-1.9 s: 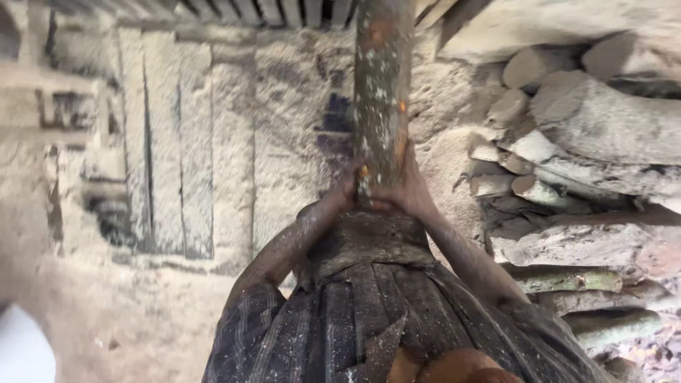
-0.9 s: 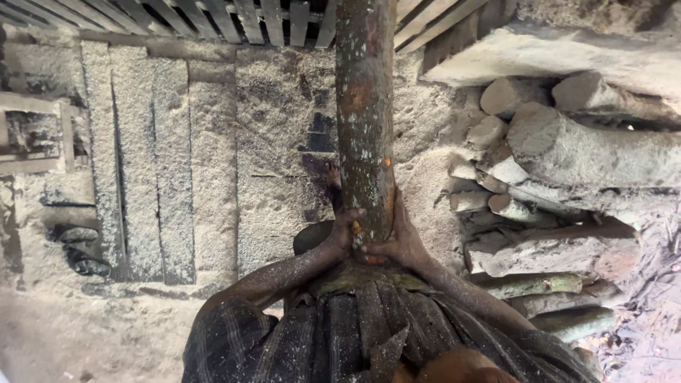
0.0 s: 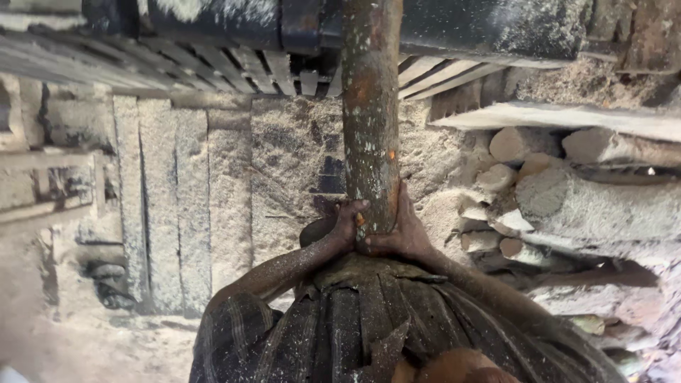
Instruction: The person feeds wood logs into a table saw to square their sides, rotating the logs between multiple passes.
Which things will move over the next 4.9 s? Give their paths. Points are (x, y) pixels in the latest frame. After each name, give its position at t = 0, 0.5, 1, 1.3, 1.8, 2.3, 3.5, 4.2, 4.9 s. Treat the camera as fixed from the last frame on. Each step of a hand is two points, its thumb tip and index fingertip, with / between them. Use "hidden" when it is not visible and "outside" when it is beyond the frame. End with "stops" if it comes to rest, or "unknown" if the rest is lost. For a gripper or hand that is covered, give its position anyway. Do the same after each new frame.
long slim log with orange and white patches: (371, 112) outside (401, 43) (395, 37) outside hidden (453, 56) (398, 168) (382, 172)
left hand: (363, 205)/(371, 196) (360, 178)/(377, 173) (382, 149)/(396, 147) (386, 107)/(390, 96) (349, 90)/(346, 89) (317, 112)/(291, 113) (447, 79)/(452, 60) (380, 260)/(380, 234) (376, 294)/(363, 248)
right hand: (363, 240)/(407, 178) (388, 222)/(419, 163) (396, 186)/(429, 131) (386, 142)/(427, 86) (399, 51)/outside outside outside (383, 246)/(420, 201) (368, 273)/(406, 219)

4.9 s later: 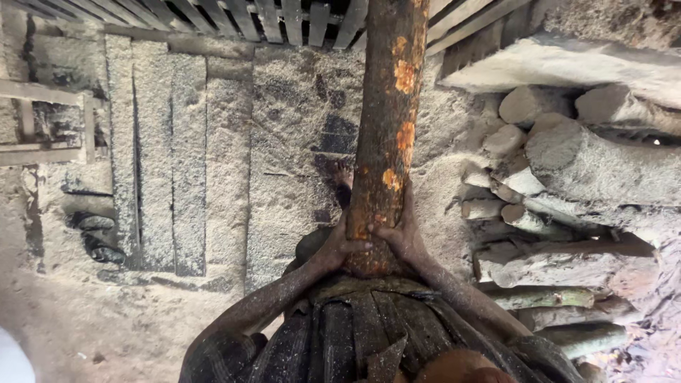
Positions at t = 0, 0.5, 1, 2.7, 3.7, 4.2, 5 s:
long slim log with orange and white patches: (389, 122) (396, 109) (400, 91) outside outside (442, 44) (381, 152)
left hand: (373, 247)/(361, 202) (373, 235)/(365, 189) (374, 219)/(367, 178) outside (384, 59)/(369, 52) (416, 92)/(411, 81) (351, 272)/(343, 228)
right hand: (367, 226)/(410, 174) (372, 214)/(414, 166) (371, 201)/(419, 152) unknown

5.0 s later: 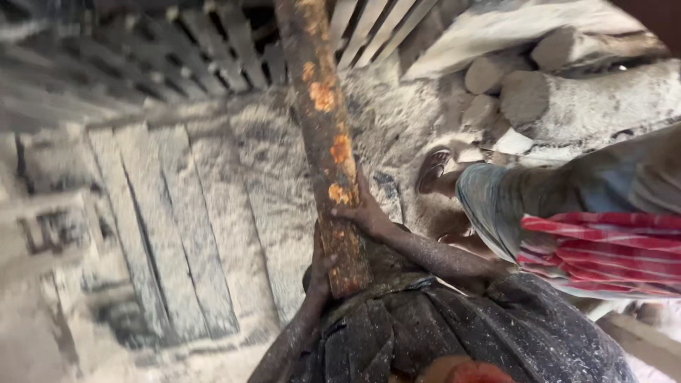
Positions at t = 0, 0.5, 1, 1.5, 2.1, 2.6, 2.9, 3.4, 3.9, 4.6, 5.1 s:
long slim log with orange and white patches: (325, 133) (303, 94) (274, 80) (272, 54) outside outside outside hidden hidden hidden hidden
thick dark log with a pale cut patch: hidden hidden hidden outside outside outside outside outside (400, 7) (334, 82) outside
left hand: (337, 257)/(323, 221) (301, 248)/(299, 209) (274, 205)/(272, 176) (299, 202)/(275, 147) (270, 75)/(258, 38) outside (281, 36)/(235, 11) outside outside (312, 182)/(283, 134) (293, 110)/(250, 60)
right hand: (335, 208)/(359, 159) (318, 213)/(346, 164) (308, 210)/(318, 203) (306, 170)/(308, 171) (295, 63)/(293, 62) outside unknown

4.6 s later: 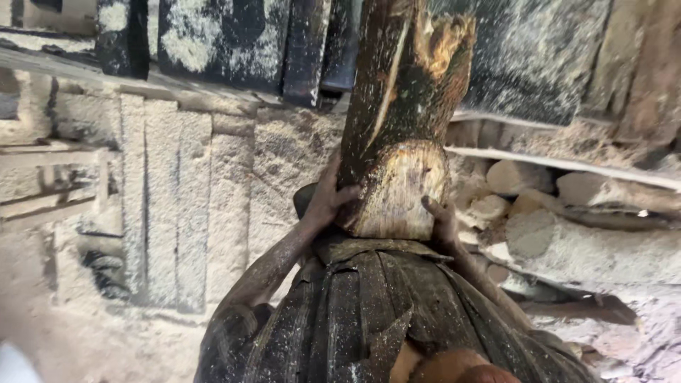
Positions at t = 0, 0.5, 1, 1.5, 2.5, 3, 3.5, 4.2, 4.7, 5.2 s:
thick dark log with a pale cut patch: (404, 112) (409, 26) outside (404, 1) outside outside outside outside outside outside
greenish bark-covered slab: hidden hidden hidden hidden hidden hidden hidden outside (411, 88) (373, 36)
left hand: (358, 191)/(342, 144) (364, 122)/(338, 73) (370, 65)/(346, 27) outside outside outside outside (391, 72)/(381, 50) (389, 175)/(372, 128) (365, 108)/(345, 76)
right hand: (430, 202)/(429, 201) (428, 124)/(433, 116) (433, 72)/(445, 66) (453, 9)/outside outside outside outside outside (419, 151)/(432, 133) (363, 90)/(387, 62)

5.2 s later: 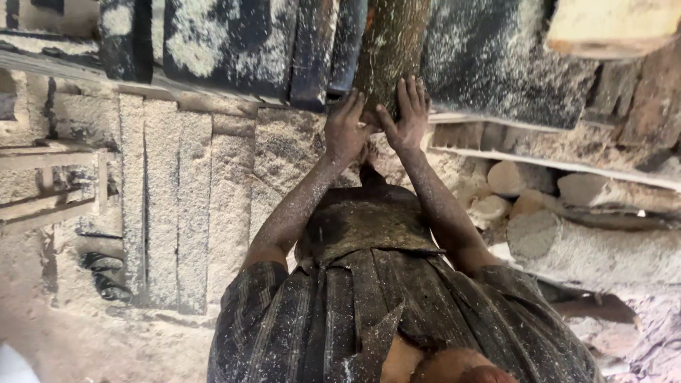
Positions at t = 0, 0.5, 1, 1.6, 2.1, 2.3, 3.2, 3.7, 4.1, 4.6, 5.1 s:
thick dark log with a pale cut patch: (615, 23) (615, 23) (615, 23) (615, 23) (615, 23) (615, 23) outside (573, 24) (452, 81) outside outside
greenish bark-covered slab: (392, 55) outside outside outside (397, 75) (381, 51) outside hidden hidden hidden hidden
left hand: (381, 126)/(360, 94) (402, 83)/(373, 39) (391, 77)/(365, 41) (393, 83)/(359, 42) (394, 177)/(381, 143) (364, 135)/(350, 111) (597, 50)/outside (468, 71)/(460, 73) (381, 142)/(388, 148) (379, 58)/(372, 30) (380, 28)/outside
right hand: (379, 108)/(403, 79) outside outside outside (373, 111)/(407, 72) (361, 64)/(388, 27) outside/(678, 1) (541, 89)/(611, 39) (448, 178)/(470, 127) (427, 70)/(447, 32) (446, 29)/(454, 3)

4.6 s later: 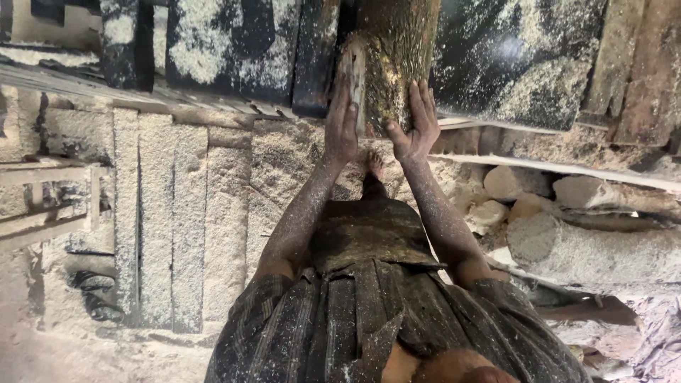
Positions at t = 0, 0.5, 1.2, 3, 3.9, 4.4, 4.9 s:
thick dark log with a pale cut patch: (392, 62) (389, 41) outside hidden (464, 85) (377, 81) (379, 72)
left hand: (349, 107)/(345, 78) (350, 80)/(346, 48) outside (369, 91)/(343, 60) (402, 199)/(385, 150) (363, 134)/(345, 98) (351, 110)/(346, 71)
right hand: (393, 122)/(415, 83) (411, 84)/(421, 57) outside unknown

